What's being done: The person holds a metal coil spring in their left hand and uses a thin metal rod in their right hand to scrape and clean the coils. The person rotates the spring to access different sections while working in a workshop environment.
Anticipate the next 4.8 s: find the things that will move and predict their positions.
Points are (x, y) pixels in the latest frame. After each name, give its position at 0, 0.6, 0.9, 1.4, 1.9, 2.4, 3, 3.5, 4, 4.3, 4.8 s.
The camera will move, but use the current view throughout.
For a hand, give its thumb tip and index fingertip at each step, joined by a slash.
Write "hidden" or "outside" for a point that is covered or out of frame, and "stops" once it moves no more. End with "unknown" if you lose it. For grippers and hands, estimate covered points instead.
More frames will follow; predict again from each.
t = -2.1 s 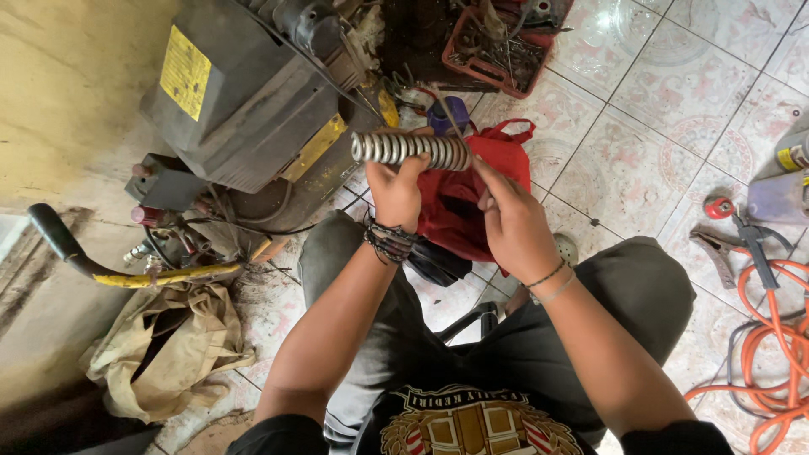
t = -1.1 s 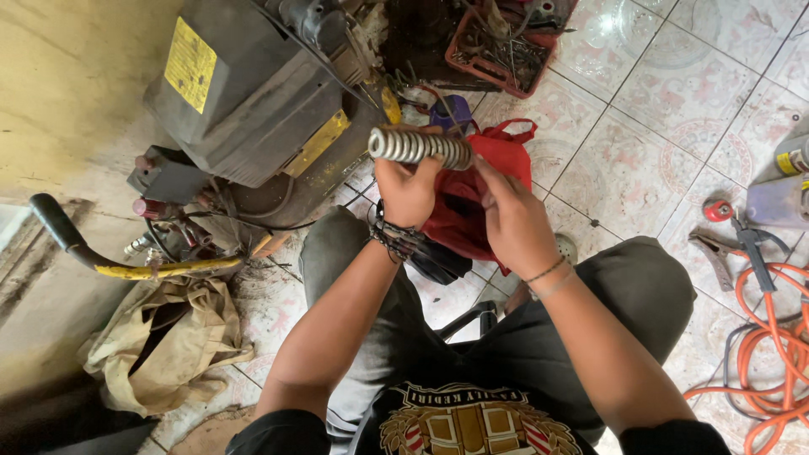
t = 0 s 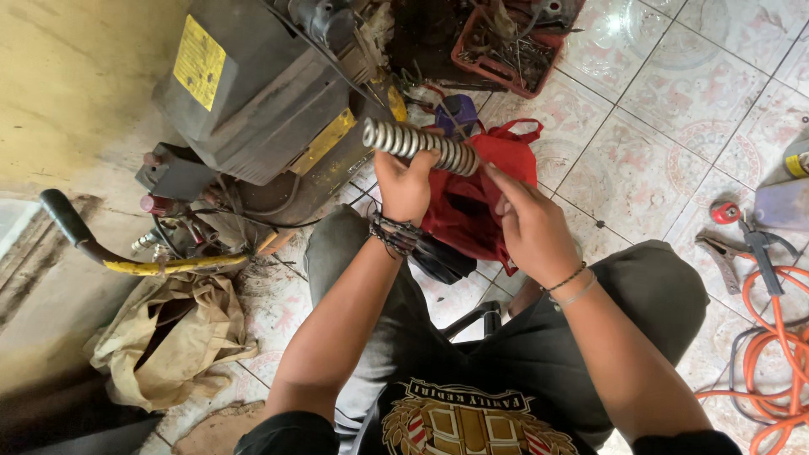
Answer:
silver metal coil spring: (421, 147) (425, 144) (438, 150) (440, 152) (425, 142) (413, 144) (404, 142) (420, 153) (412, 148) (410, 144) (425, 150)
thin flat metal blade: (470, 144) (472, 138) (501, 120) (506, 108) (475, 140) (470, 146) (461, 143) (455, 135) (466, 150) (465, 135) (470, 139)
left hand: (435, 154)/(420, 129) (437, 152)/(425, 126) (460, 157)/(448, 127) (463, 144)/(452, 136) (455, 130)/(439, 128) (439, 129)/(427, 127) (420, 121)/(415, 146) (440, 130)/(426, 164) (431, 130)/(424, 142) (425, 127)/(416, 145) (446, 136)/(439, 145)
right hand: (514, 211)/(486, 170) (512, 200)/(488, 161) (502, 179)/(511, 136) (512, 178)/(517, 136) (495, 200)/(481, 154) (500, 207)/(480, 164) (501, 212)/(475, 167) (494, 204)/(470, 159) (505, 212)/(481, 170) (511, 207)/(487, 162) (495, 196)/(476, 152)

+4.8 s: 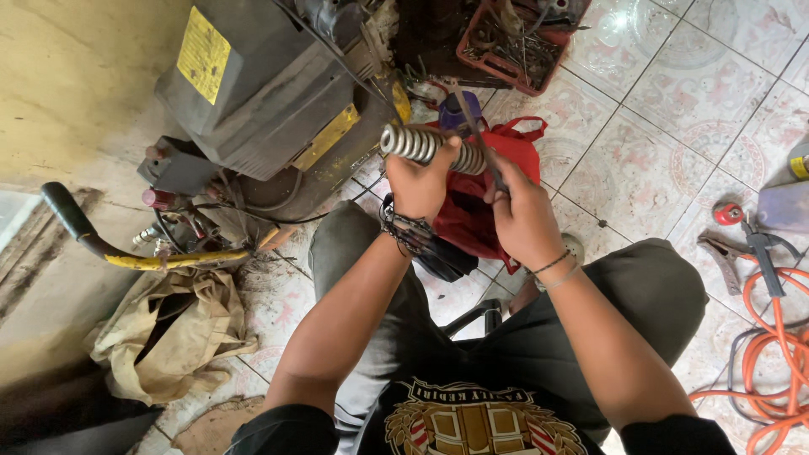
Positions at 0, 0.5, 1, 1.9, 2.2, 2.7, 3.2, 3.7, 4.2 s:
silver metal coil spring: (432, 148) (420, 143) (430, 147) (420, 147) (442, 151) (428, 144) (409, 140) (419, 147) (411, 142)
thin flat metal blade: (478, 136) (477, 147) (467, 134) (500, 134) (495, 111) (491, 118) (457, 134) (459, 126) (459, 138)
left hand: (454, 134)/(446, 142) (443, 130)/(434, 131) (450, 137)/(443, 137) (449, 132)/(435, 127) (473, 148)/(456, 135) (457, 132)/(449, 147) (435, 122)/(428, 142) (447, 134)/(438, 146) (436, 129)/(427, 142)
right hand: (502, 195)/(484, 151) (507, 206)/(490, 166) (500, 196)/(478, 155) (520, 189)/(507, 147) (504, 176)/(508, 138) (511, 186)/(504, 138) (497, 202)/(472, 157) (493, 195)/(473, 149) (505, 207)/(479, 162)

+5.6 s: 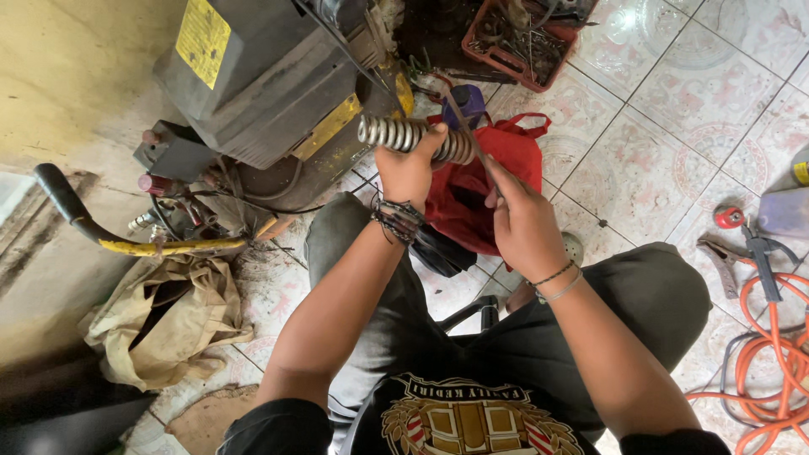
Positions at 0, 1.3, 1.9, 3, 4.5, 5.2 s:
thin flat metal blade: (468, 133) (466, 145) (501, 134) (461, 126) (489, 125) (470, 139)
left hand: (442, 124)/(431, 128) (447, 123)/(435, 131) (432, 109)/(423, 118) (451, 131)/(440, 140) stops
right hand: (506, 204)/(482, 159) (493, 199)/(473, 158) (528, 197)/(516, 152) (504, 190)/(479, 151) (519, 192)/(501, 147) (489, 191)/(472, 156)

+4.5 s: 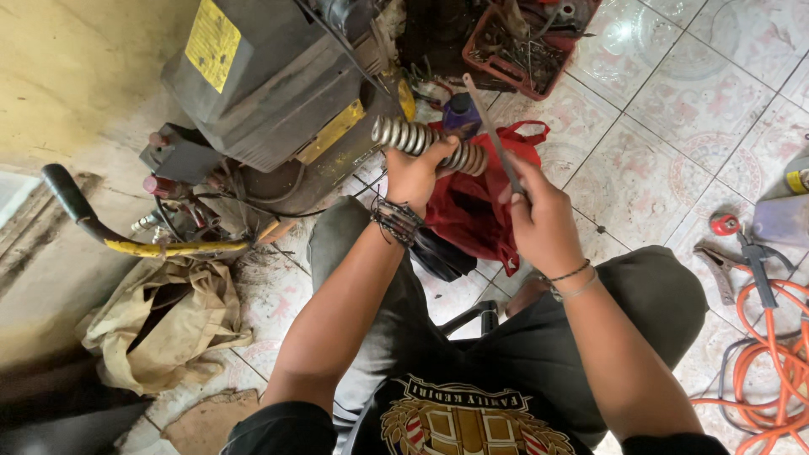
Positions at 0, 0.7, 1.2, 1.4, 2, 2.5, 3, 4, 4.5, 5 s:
silver metal coil spring: (430, 144) (429, 142) (416, 137) (428, 141) (428, 142) (426, 142) (420, 144) (413, 138) (424, 143) (436, 148)
thin flat metal blade: (492, 133) (472, 146) (472, 165) (472, 145) (478, 145) (470, 140) (468, 146) (476, 139) (485, 142) (473, 140)
left hand: (458, 134)/(446, 132) (455, 134)/(438, 139) (444, 124)/(434, 131) (455, 132)/(442, 137) (453, 134)/(440, 142) (448, 133)/(434, 146) (444, 133)/(429, 148) (435, 119)/(405, 122) (454, 135)/(441, 136) (466, 142)/(452, 136)
right hand: (520, 198)/(503, 154) (491, 197)/(474, 163) (495, 208)/(478, 176) (494, 198)/(481, 166) (508, 202)/(490, 167) (506, 205)/(485, 164) (512, 206)/(486, 166) (515, 203)/(495, 163) (517, 203)/(498, 165) (501, 202)/(481, 164)

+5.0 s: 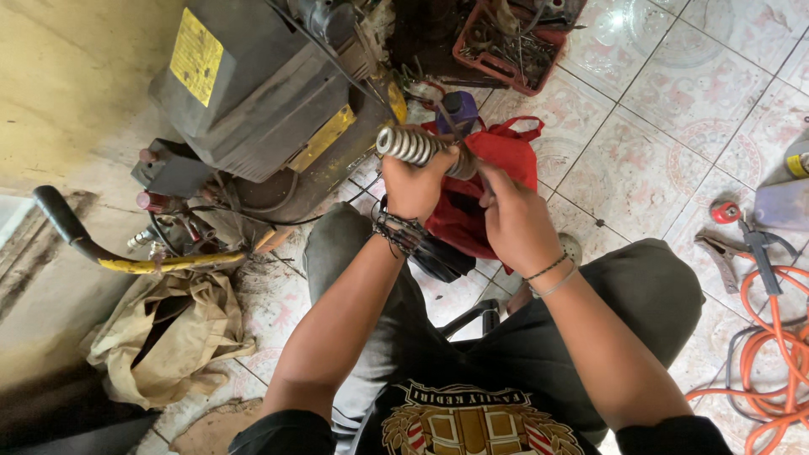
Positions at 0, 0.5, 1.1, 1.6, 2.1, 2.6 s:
silver metal coil spring: (426, 152) (413, 144) (404, 145) (417, 153) (414, 149) (436, 157)
thin flat metal blade: (463, 143) (466, 145) (457, 148) (453, 141) (467, 158) (488, 122)
left hand: (456, 145)/(441, 140) (438, 131)/(425, 143) (430, 132)/(418, 140) (444, 143)/(435, 145) (439, 139)/(425, 143) (466, 154)/(451, 145)
right hand: (494, 204)/(471, 166) (502, 208)/(479, 171) (494, 210)/(471, 171) (494, 200)/(470, 164) (505, 210)/(480, 178) (498, 181)/(501, 149)

